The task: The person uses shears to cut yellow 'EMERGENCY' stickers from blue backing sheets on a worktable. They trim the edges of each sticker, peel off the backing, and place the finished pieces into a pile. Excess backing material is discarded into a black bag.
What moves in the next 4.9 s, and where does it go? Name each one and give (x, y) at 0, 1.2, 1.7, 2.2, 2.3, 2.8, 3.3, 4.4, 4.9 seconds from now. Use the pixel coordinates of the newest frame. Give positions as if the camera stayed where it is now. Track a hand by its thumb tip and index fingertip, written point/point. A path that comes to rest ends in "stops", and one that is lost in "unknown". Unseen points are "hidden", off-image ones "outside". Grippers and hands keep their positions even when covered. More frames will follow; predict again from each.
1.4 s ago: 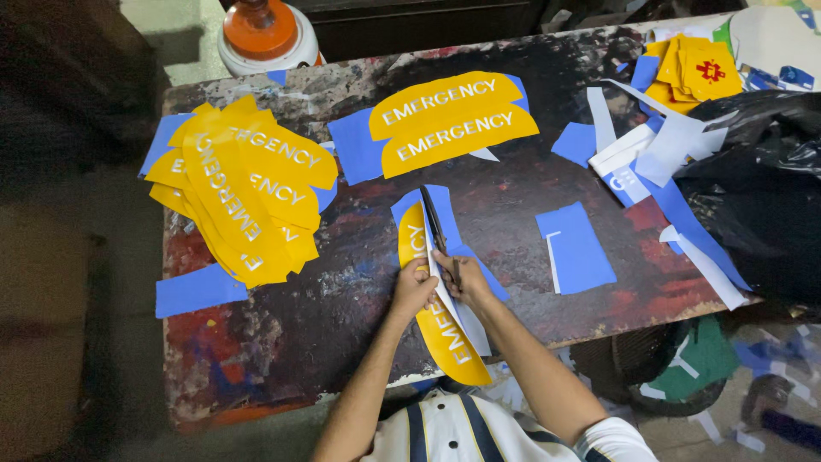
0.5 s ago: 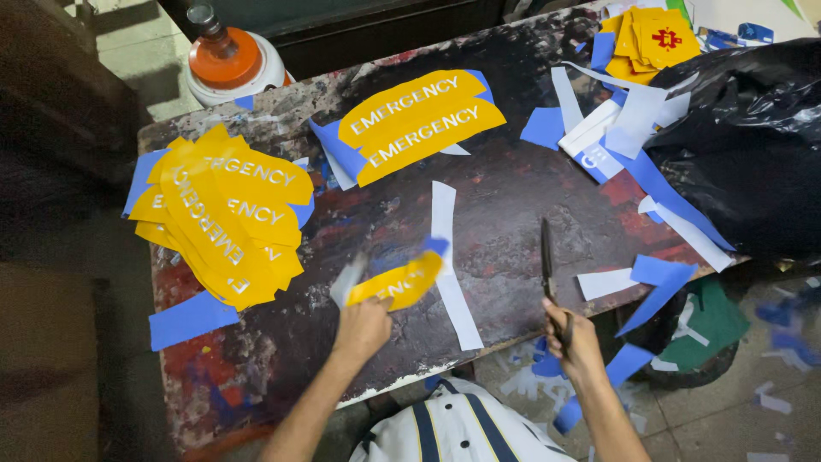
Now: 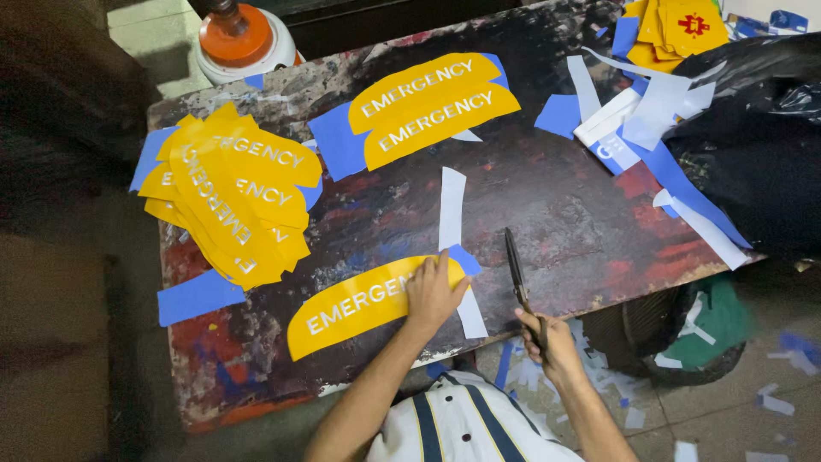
large metal shears: (523, 293) (450, 320) (427, 292) (423, 288) (424, 289) (425, 290) (466, 273) (465, 301) (468, 315)
single yellow EMERGENCY sticker: (375, 299) (356, 322) (354, 321) (352, 321) (352, 321) (350, 322) (345, 308) (374, 208) (372, 206)
small blue backing offcut: (464, 261) (420, 242) (420, 240) (420, 239) (421, 239) (423, 239) (456, 225) stops
left hand: (467, 280)/(445, 253) (406, 263)/(401, 249) (402, 262)/(397, 250) (402, 261)/(397, 250) (401, 261)/(397, 250) (402, 262)/(399, 249) (361, 243)/(353, 227) (421, 266)/(418, 263) (428, 251)/(422, 253)
right hand: (520, 312)/(527, 326) (458, 338)/(468, 361) (428, 303)/(440, 329) (425, 302)/(440, 325) (425, 303)/(440, 325) (424, 306)/(439, 323) (471, 287)/(479, 311) (474, 321)/(488, 342) (469, 325)/(479, 352)

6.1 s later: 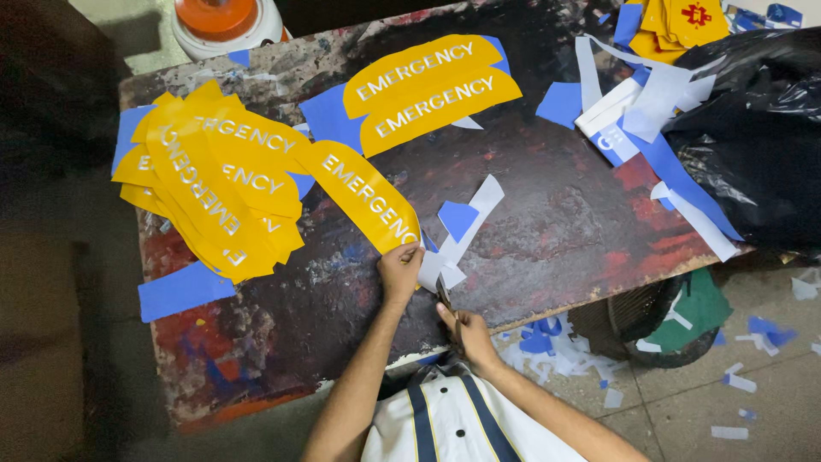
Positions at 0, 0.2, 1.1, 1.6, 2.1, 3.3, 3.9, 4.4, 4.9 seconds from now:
large metal shears: (448, 305) (446, 303) (447, 301) (470, 290) (697, 286) (558, 277) (544, 275) (561, 292) (565, 289)
single yellow EMERGENCY sticker: (364, 196) (364, 196) (365, 196) (371, 199) (362, 195) (243, 158) (211, 190) (227, 167) (217, 182)
long white backing strip: (459, 240) (459, 240) (459, 240) (487, 242) (709, 215) hidden hidden hidden hidden
small blue backing offcut: (457, 219) (457, 219) (457, 219) (476, 222) hidden hidden hidden hidden hidden
left hand: (421, 249)/(417, 243) (421, 249)/(418, 243) (419, 250)/(416, 244) (419, 251)/(416, 246) (405, 251)/(401, 248) (242, 191)/(241, 192) (255, 180)/(232, 178) (246, 162)/(226, 156) (410, 159)/(388, 125)
right hand: (442, 306)/(453, 331) (442, 306)/(454, 330) (440, 304)/(453, 325) (468, 296)/(479, 321) (673, 294)/(670, 312) (555, 300)/(559, 319) (542, 296)/(548, 314) (558, 314)/(562, 335) (556, 311)/(564, 331)

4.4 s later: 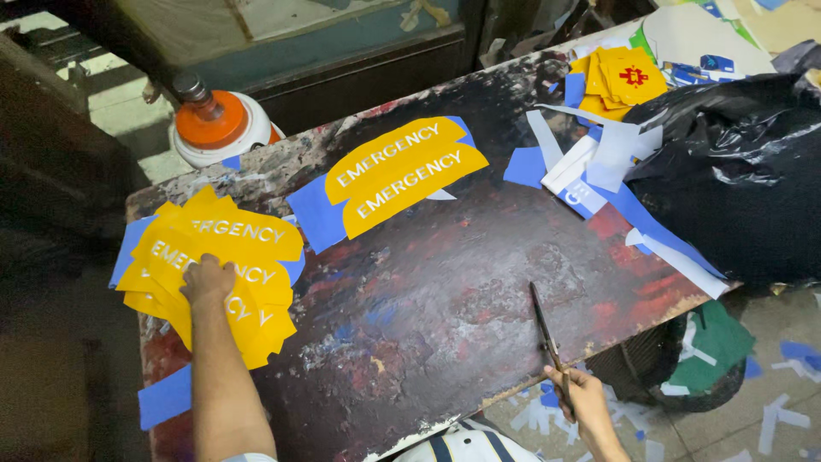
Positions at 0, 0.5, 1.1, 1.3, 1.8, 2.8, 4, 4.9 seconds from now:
large metal shears: (549, 346) (553, 343) (552, 333) (550, 338) (519, 349) (479, 299) (501, 313) (553, 398)
blue sheet with two EMERGENCY stickers: (396, 176) (396, 177) (425, 258) (427, 261) (428, 283) (423, 282) (426, 288) (451, 298)
left hand: (233, 265)/(215, 262) (385, 238)/(361, 211) (449, 334)/(444, 312) (435, 338)/(417, 300) (453, 365)/(430, 331) (445, 337)/(435, 326) (462, 359)/(457, 354) (524, 354)/(503, 336)
right hand: (550, 370)/(559, 391) (549, 366)/(561, 387) (551, 353)/(559, 374) (548, 358)/(559, 379) (521, 373)/(539, 395) (482, 329)/(497, 327) (507, 339)/(522, 335) (550, 432)/(564, 453)

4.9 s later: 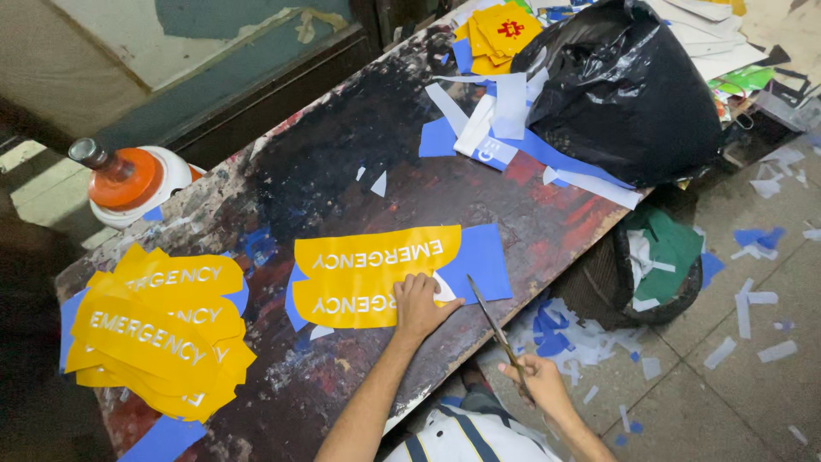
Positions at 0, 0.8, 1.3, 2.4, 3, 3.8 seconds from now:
large metal shears: (499, 336) (487, 367) (473, 366) (463, 336) (462, 340) (459, 333)
left hand: (460, 305)/(437, 294) (443, 300)/(446, 290) (442, 294)/(443, 286) stops
right hand: (503, 367)/(519, 381) (496, 391)/(498, 411) (485, 385)/(479, 410) (463, 355)/(470, 378) (458, 358)/(467, 378) (454, 348)/(463, 368)

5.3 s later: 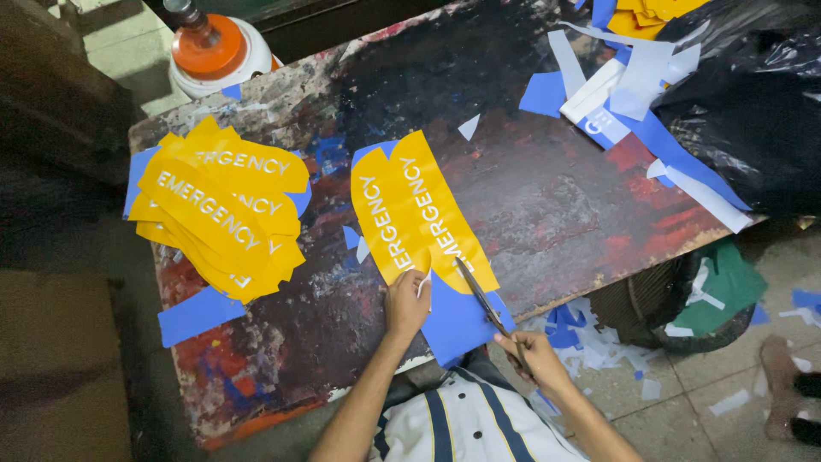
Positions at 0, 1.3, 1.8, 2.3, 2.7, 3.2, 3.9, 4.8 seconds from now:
large metal shears: (491, 314) (453, 322) (448, 321) (448, 317) (448, 316) (440, 302) (438, 301) (427, 289)
blue sheet with two EMERGENCY stickers: (423, 234) (421, 235) (421, 233) (421, 235) (419, 233) (414, 231) (414, 234) (404, 236)
left hand: (428, 283)/(424, 280) (417, 289)/(408, 271) (416, 289)/(419, 281) (417, 287)/(419, 281) (416, 288)/(418, 278) (415, 286)/(417, 279) (394, 242)/(379, 222) (381, 250)/(370, 234)
right hand: (498, 336)/(514, 359) (460, 337)/(477, 361) (455, 337)/(471, 363) (453, 338)/(473, 359) (450, 330)/(469, 351) (441, 318)/(460, 334) (441, 321)/(461, 338) (428, 303)/(448, 318)

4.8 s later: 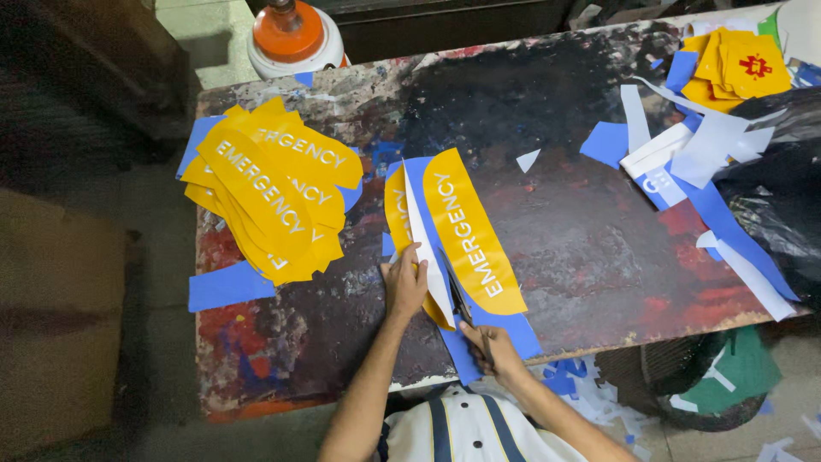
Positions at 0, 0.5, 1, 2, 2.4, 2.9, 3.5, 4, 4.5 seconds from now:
large metal shears: (464, 312) (458, 296) (457, 291) (450, 270) (439, 255) (429, 232) (419, 216) (416, 211) (437, 206)
right hand: (462, 326)/(479, 345) (459, 301)/(473, 326) (456, 300)/(473, 323) (447, 278)/(463, 301) (435, 259)/(452, 280) (429, 238)/(442, 262) (420, 221)/(435, 243) (416, 214)/(429, 236) (441, 216)/(449, 235)

